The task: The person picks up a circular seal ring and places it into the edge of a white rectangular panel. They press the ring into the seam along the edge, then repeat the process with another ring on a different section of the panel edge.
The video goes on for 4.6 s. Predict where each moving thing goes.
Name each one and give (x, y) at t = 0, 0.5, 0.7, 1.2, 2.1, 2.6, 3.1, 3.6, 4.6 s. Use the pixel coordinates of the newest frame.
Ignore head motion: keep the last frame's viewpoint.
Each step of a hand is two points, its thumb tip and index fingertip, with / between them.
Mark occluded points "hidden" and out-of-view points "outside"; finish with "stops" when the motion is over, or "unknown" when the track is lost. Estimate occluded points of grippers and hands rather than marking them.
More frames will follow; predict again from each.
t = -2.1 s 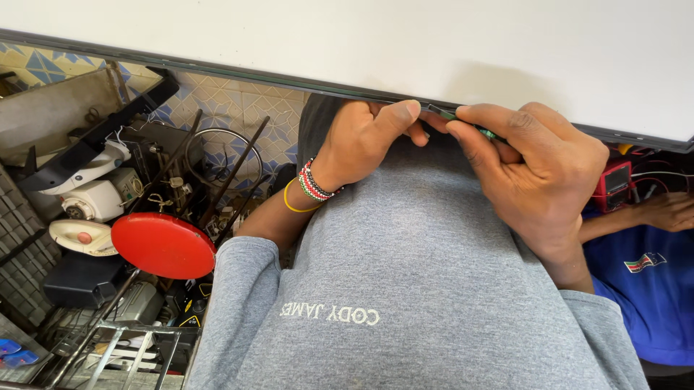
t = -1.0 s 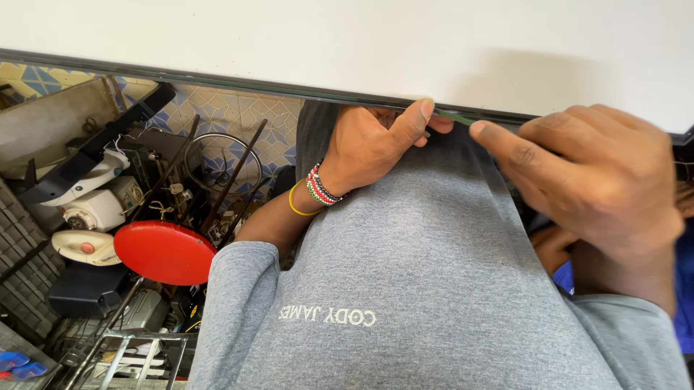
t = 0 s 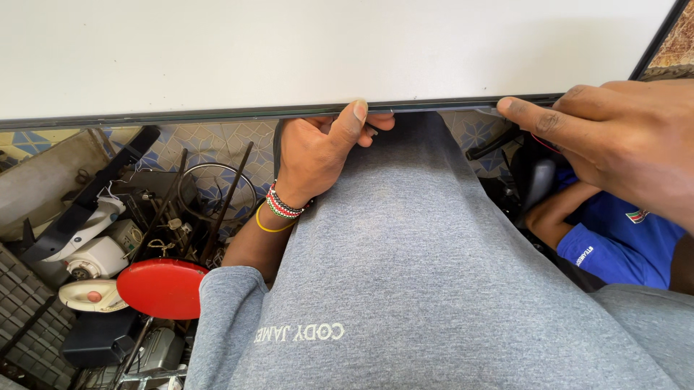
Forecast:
small razor blade: (371, 131) (370, 131) (370, 131) (369, 131) hidden hidden hidden hidden (379, 145)
left hand: (364, 104)/(386, 121) (364, 104)/(386, 121) (364, 105)/(385, 120) (362, 109)/(382, 123) (419, 117)/(437, 128) (396, 111)/(438, 138) (340, 110)/(395, 122) (363, 110)/(397, 119) (348, 113)/(392, 122)
right hand: (558, 145)/(509, 100) (555, 145)/(509, 98) (554, 143)/(507, 99) (520, 206)/(504, 102) (529, 121)/(450, 103) (518, 122)/(440, 104) (535, 131)/(459, 100) (514, 123)/(467, 98) (518, 115)/(474, 99)

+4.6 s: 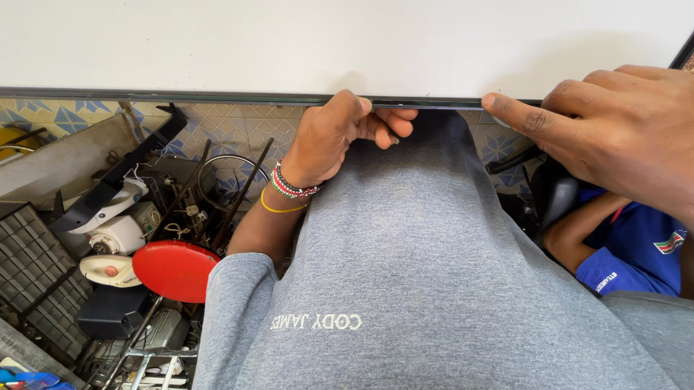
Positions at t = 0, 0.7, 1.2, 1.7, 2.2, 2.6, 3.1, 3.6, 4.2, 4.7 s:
thin ring-shaped roll of seal tape: hidden hidden hidden (657, 138) (661, 110) (659, 106) (657, 102) hidden hidden hidden
small razor blade: (394, 139) (426, 142) (450, 144) (450, 140) (448, 140) (450, 140) (455, 138) (514, 144) (501, 154) (538, 153)
left hand: (365, 104)/(409, 117) (457, 107)/(480, 125) (452, 96)/(483, 115) (453, 92)/(476, 113) (450, 93)/(476, 115) (451, 94)/(477, 116) (456, 94)/(476, 112) (503, 112)/(516, 131) (499, 109)/(526, 140) (532, 108)/(575, 120)
right hand: (540, 118)/(495, 98) (522, 125)/(495, 95) (653, 125)/(591, 114) (693, 121)/(643, 110) (691, 125)/(633, 101) (691, 126)/(631, 103) (671, 125)/(631, 102) (673, 104)/(645, 110) (636, 110)/(632, 105) (659, 107)/(642, 109)

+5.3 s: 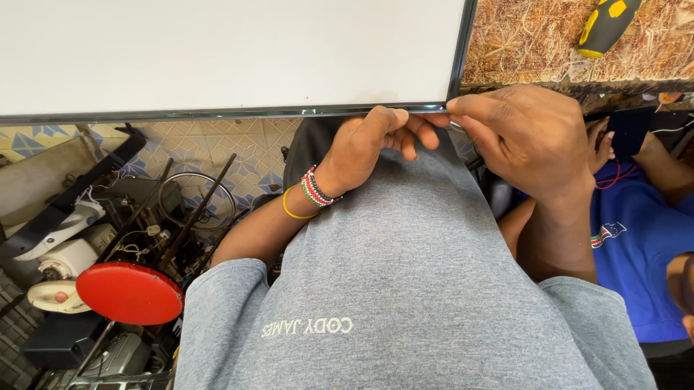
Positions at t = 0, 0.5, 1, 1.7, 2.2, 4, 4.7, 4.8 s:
thin ring-shaped roll of seal tape: hidden (447, 121) (450, 126) (465, 111) stops
left hand: (399, 113)/(442, 126) (376, 127)/(376, 118) (386, 112)/(393, 114) (421, 106)/(436, 111) (418, 173)/(432, 167) outside (308, 222)/(304, 208) (358, 195)/(361, 187)
right hand: (462, 109)/(457, 106) (461, 109)/(454, 108) (461, 107)/(449, 112) (443, 116)/(464, 83) (452, 121)/(475, 53) (566, 108)/(554, 82) (297, 236)/(296, 225) (375, 206)/(372, 194)

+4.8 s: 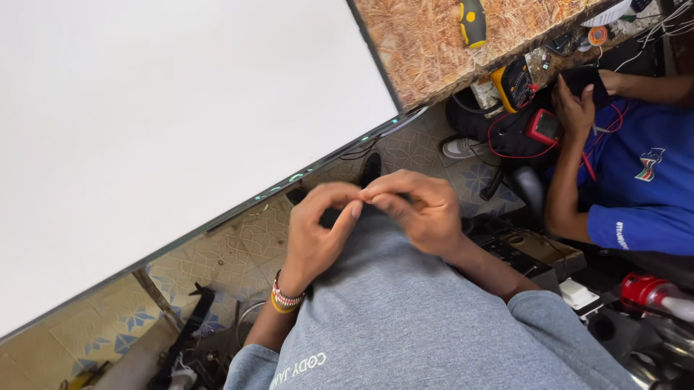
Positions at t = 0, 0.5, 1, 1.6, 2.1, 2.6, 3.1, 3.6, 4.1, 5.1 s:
small razor blade: hidden (427, 148) (406, 122) (403, 123) (414, 119) (426, 114) (403, 118) (400, 114) (396, 110) hidden
left hand: (362, 201)/(363, 197) (395, 161)/(379, 141) (394, 127)/(411, 110) (395, 133)/(410, 140) (400, 134)/(404, 138) (401, 125)/(426, 138) (395, 132)/(411, 135) (389, 120)/(397, 133) (388, 123)/(386, 143) (389, 126)/(400, 134)
right hand: (374, 198)/(367, 191) (430, 151)/(435, 143) (417, 126)/(413, 121) (412, 129)/(411, 125) (410, 129)/(424, 137) (436, 109)/(430, 111) (410, 117)/(412, 114) (407, 117)/(406, 117) (406, 113)/(406, 109) (402, 118)/(400, 117)

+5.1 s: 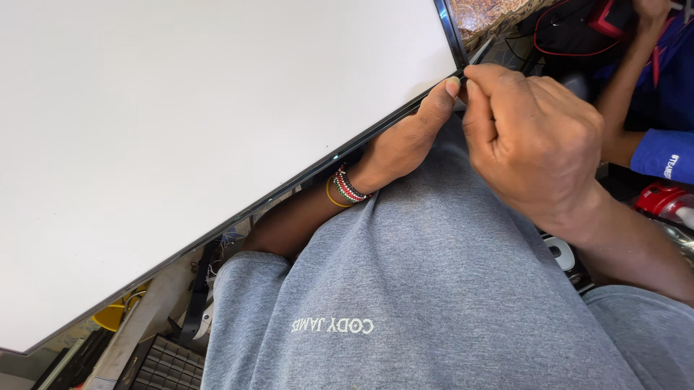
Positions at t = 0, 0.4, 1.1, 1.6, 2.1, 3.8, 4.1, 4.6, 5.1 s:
thin ring-shaped roll of seal tape: (480, 52) (480, 52) (480, 52) (480, 52) (480, 52) (480, 52) (484, 63) (490, 84) (485, 90)
small razor blade: hidden hidden (477, 67) (480, 56) (483, 46) hidden hidden hidden hidden
left hand: (453, 83)/(461, 84) (465, 78)/(455, 95) (461, 77)/(480, 81) (460, 77)/(472, 90) (462, 69)/(484, 73) (460, 56)/(478, 63) (465, 59)/(477, 78) (460, 57)/(472, 82) (457, 58)/(471, 80)
right hand: (479, 74)/(473, 71) (486, 69)/(512, 94) (500, 63)/(494, 62) (479, 74)/(474, 63) (505, 32)/(493, 37) outside (489, 39)/(489, 29) (485, 41)/(486, 47) (488, 43)/(484, 44)

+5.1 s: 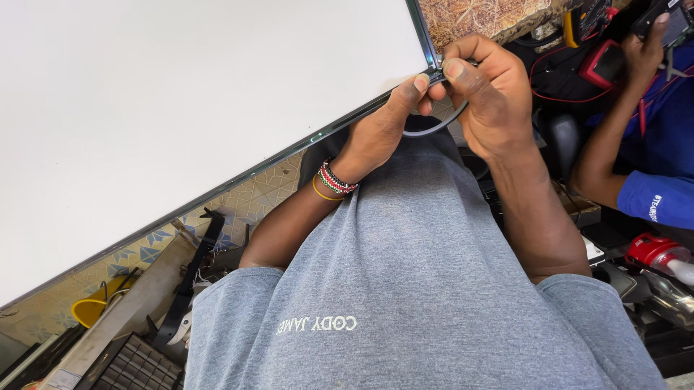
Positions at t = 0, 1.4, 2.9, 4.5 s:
left hand: (422, 77)/(439, 100) (433, 82)/(416, 111) (429, 79)/(434, 107) (429, 79)/(416, 112)
right hand: (448, 66)/(449, 69) (449, 79)/(474, 87) (536, 11)/(499, 49) (465, 72)/(461, 61)

